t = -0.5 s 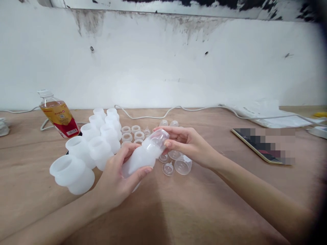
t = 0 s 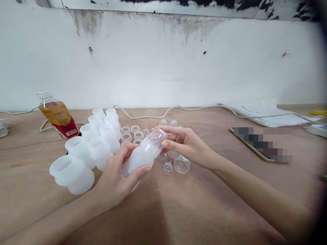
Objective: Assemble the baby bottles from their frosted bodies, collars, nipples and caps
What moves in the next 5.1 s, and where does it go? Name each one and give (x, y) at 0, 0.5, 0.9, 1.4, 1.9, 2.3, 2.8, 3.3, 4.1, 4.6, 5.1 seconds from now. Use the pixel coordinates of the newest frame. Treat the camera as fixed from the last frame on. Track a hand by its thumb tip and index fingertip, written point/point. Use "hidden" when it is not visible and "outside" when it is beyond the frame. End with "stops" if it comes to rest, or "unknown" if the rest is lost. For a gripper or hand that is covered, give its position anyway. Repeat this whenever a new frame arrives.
frosted baby bottle with clear cap: (144, 153) (196, 104) (197, 116) stops
frosted screw collar ring: hidden (123, 173) (123, 173) (123, 173) (123, 173) (123, 173) (123, 173) (125, 175) (137, 174) (141, 168) (141, 168)
clear silicone nipple: (168, 168) (168, 168) (168, 168) (168, 168) (168, 168) (168, 168) (168, 168) (168, 168) (156, 183) (155, 167) (154, 168)
left hand: (148, 164)/(143, 151) (154, 191)/(169, 178) (157, 202)/(170, 191) (161, 205)/(168, 193) (149, 222)/(155, 184) (148, 221)/(156, 183) (147, 217)/(155, 186) (133, 188)/(138, 183) (136, 182)/(139, 166) (144, 175)/(141, 163) (142, 177)/(139, 161)
right hand: (162, 145)/(150, 128) (207, 96)/(206, 86) (199, 109)/(204, 97) (197, 108)/(218, 86) (153, 225)/(145, 182) (155, 222)/(146, 181) (157, 217)/(146, 182) (171, 183)/(157, 170) (163, 189)/(150, 174) (153, 170)/(153, 160) (153, 173)/(154, 159)

